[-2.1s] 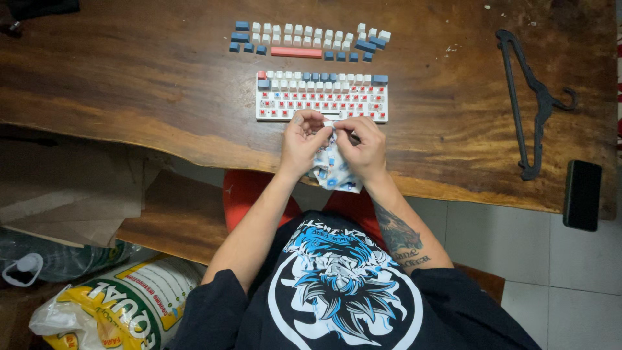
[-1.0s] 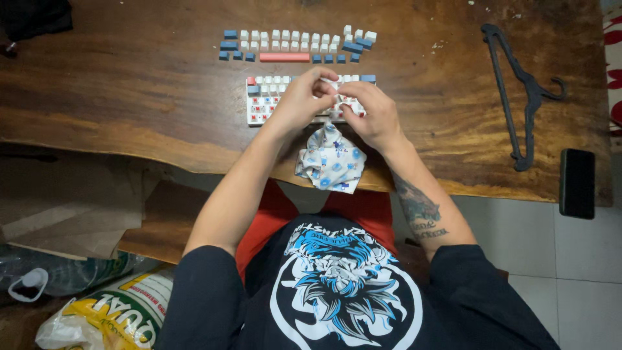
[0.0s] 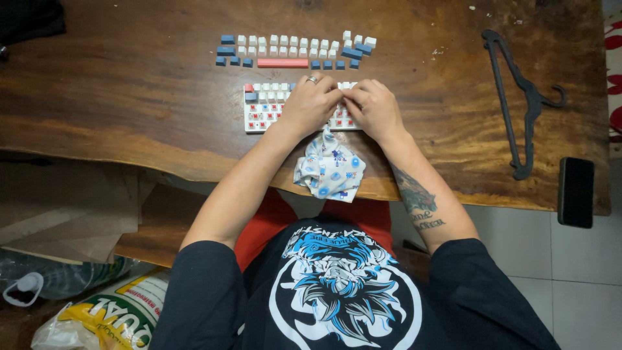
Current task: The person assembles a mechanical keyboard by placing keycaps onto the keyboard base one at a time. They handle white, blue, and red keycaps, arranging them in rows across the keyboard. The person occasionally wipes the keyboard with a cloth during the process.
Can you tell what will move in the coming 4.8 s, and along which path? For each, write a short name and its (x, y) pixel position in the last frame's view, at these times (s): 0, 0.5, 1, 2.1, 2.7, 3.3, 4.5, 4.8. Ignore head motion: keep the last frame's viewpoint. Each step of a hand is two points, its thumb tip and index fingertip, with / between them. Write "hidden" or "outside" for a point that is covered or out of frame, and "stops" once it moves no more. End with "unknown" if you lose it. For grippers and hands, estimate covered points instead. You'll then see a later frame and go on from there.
white cloth with blue print: (329, 168) (329, 168) (329, 168) (329, 176) (325, 182) (322, 182) stops
small white keycap: (347, 35) (347, 35) (345, 16) (317, 142) stops
left hand: (338, 101)/(337, 97) (337, 98)/(338, 90) (341, 19)/(342, 15) (319, 148)/(319, 136) (314, 151)/(316, 141) (313, 149)/(314, 137) (315, 151)/(317, 143) (315, 152)/(320, 139)
right hand: (346, 101)/(345, 94) (356, 97)/(352, 91) (352, 17)/(352, 12) (327, 143)/(328, 135) (324, 158)/(318, 148) (324, 151)/(324, 142) (325, 152)/(325, 147) (325, 153)/(325, 148)

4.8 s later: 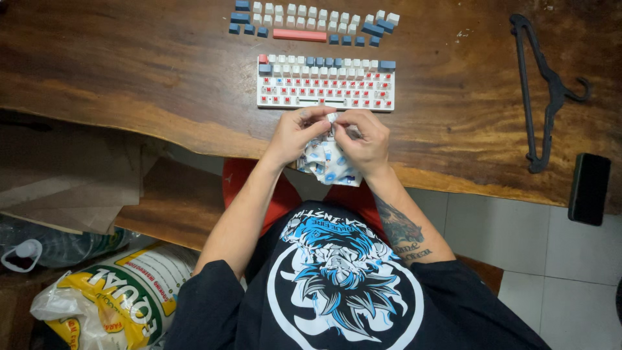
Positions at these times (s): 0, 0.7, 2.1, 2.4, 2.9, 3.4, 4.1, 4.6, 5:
white cloth with blue print: (329, 158) (330, 159) (328, 160) (328, 160) (329, 159) (335, 145) stops
small white keycap: (332, 117) (330, 118) (331, 121) (330, 120) (331, 120) (378, 78) (371, 67) (369, 62) hidden
left hand: (327, 124)/(333, 110) (325, 123)/(329, 110) (325, 126)/(333, 116) (326, 127)/(328, 116) (327, 125)/(333, 111) (379, 84)/(375, 73) (367, 72)/(366, 66) (367, 72)/(370, 55) (374, 14)/(373, 5)
right hand: (339, 125)/(340, 119) (338, 127)/(339, 120) (339, 129)/(339, 124) (338, 130)/(339, 125) (339, 130)/(339, 125) (385, 75)/(384, 69) (380, 79)/(374, 68) (379, 75)/(373, 66) (401, 1)/outside

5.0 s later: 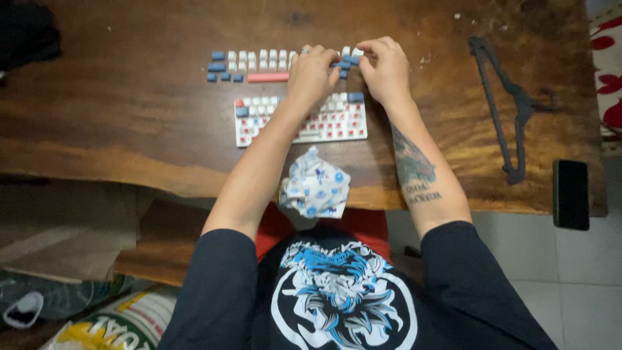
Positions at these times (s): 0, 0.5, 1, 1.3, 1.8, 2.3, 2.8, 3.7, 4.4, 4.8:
white cloth with blue print: (315, 186) (315, 186) (315, 186) (315, 186) (315, 186) (313, 214) (320, 205) (319, 213) stops
small white keycap: (346, 51) (346, 51) (343, 48) (341, 47) (331, 46) (301, 183) (315, 173) (313, 179) stops
left hand: (339, 70)/(337, 63) (338, 41)/(340, 41) (335, 45)/(337, 46) (335, 45)/(337, 43) (328, 47)/(330, 40) (298, 191)/(302, 176) (314, 180)/(313, 169) (314, 185)/(310, 177) (313, 184)/(310, 167) (313, 185)/(311, 169)
right hand: (362, 58)/(360, 49) (348, 40)/(346, 36) (348, 51)/(347, 43) (348, 48)/(347, 41) (328, 47)/(334, 35) (313, 190)/(318, 175) (323, 180)/(324, 169) (323, 185)/(319, 181) stops

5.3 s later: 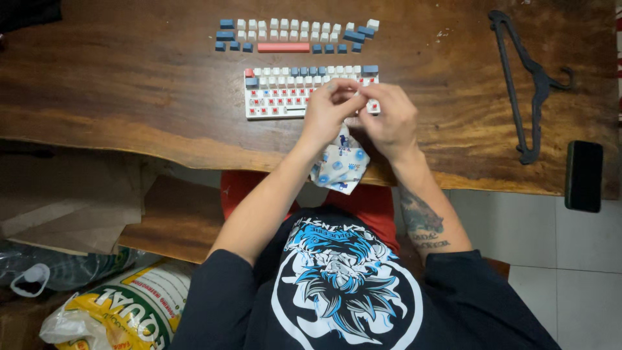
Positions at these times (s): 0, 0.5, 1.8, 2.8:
small white keycap: (358, 93) (355, 75) (360, 74) hidden
wide white keycap: (373, 24) (373, 24) (373, 24) (344, 66)
left hand: (363, 97)/(361, 87) (348, 85)/(351, 69) (352, 85)/(352, 71) (342, 75)/(343, 53)
right hand: (361, 106)/(363, 88) (362, 82)/(363, 75) (372, 80)/(364, 73) (349, 77)/(354, 61)

